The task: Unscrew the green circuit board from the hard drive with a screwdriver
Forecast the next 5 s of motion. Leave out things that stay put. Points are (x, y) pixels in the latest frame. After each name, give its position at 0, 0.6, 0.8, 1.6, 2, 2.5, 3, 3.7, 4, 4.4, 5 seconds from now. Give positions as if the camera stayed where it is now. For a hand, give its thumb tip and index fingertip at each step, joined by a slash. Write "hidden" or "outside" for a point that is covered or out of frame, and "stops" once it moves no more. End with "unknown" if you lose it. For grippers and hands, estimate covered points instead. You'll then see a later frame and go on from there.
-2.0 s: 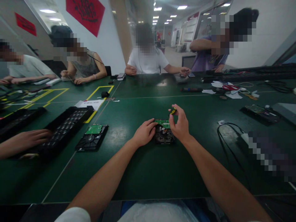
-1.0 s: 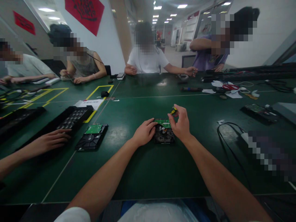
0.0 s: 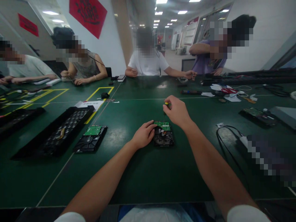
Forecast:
black and yellow screwdriver: (167, 107) (167, 111) (166, 112) (165, 111) (165, 111) (164, 110) (166, 112) (165, 111) (165, 112) stops
right hand: (164, 105)/(164, 103) (167, 103)/(165, 104) (164, 105)/(167, 106) (162, 102)/(163, 104) (163, 103)/(163, 106) (165, 102)/(161, 106) (165, 104)/(163, 108) (163, 104)/(162, 105) (162, 106)/(160, 106) (161, 104)/(162, 107) (161, 105)/(160, 109)

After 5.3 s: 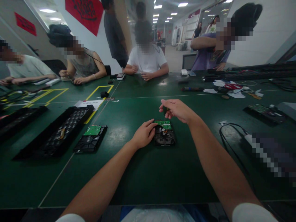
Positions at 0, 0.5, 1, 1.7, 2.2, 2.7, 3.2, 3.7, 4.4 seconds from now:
right hand: (160, 101)/(161, 108) (160, 102)/(160, 106) (165, 99)/(163, 102) (163, 101)/(161, 104) (162, 102)/(160, 105) (163, 100)/(162, 103) (163, 102)/(165, 107) (164, 99)/(162, 103) (162, 102)/(161, 107)

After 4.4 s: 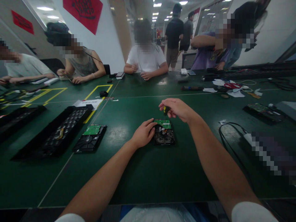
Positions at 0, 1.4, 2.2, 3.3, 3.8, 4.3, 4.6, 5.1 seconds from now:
right hand: (161, 101)/(160, 107) (161, 100)/(160, 105) (164, 99)/(163, 104) (160, 101)/(164, 105) (163, 101)/(169, 106) (166, 97)/(164, 106) (164, 98)/(161, 105) (165, 97)/(161, 104)

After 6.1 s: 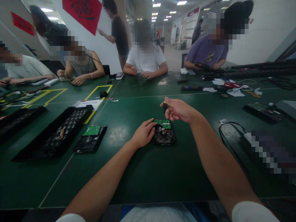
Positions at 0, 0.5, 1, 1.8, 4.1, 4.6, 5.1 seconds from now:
right hand: (164, 97)/(161, 106) (164, 100)/(169, 106) (161, 100)/(158, 107) (164, 100)/(162, 105) (163, 100)/(164, 108) (164, 101)/(166, 108) (161, 99)/(159, 107)

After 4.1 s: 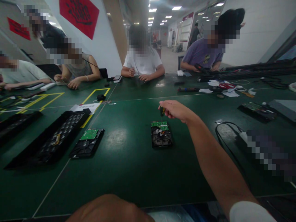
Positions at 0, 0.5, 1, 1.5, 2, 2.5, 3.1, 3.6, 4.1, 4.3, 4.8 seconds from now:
right hand: (159, 102)/(160, 110) (160, 103)/(162, 110) (157, 101)/(156, 109) (162, 101)/(162, 109) (157, 101)/(161, 109) (160, 101)/(161, 109) (159, 102)/(164, 109) (160, 100)/(159, 110) (162, 101)/(167, 110) (162, 103)/(163, 108) (160, 101)/(158, 106)

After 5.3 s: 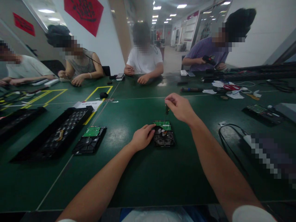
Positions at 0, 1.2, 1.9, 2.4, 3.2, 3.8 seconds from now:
right hand: (166, 101)/(165, 102) (165, 109)/(165, 106) (163, 109)/(164, 103) stops

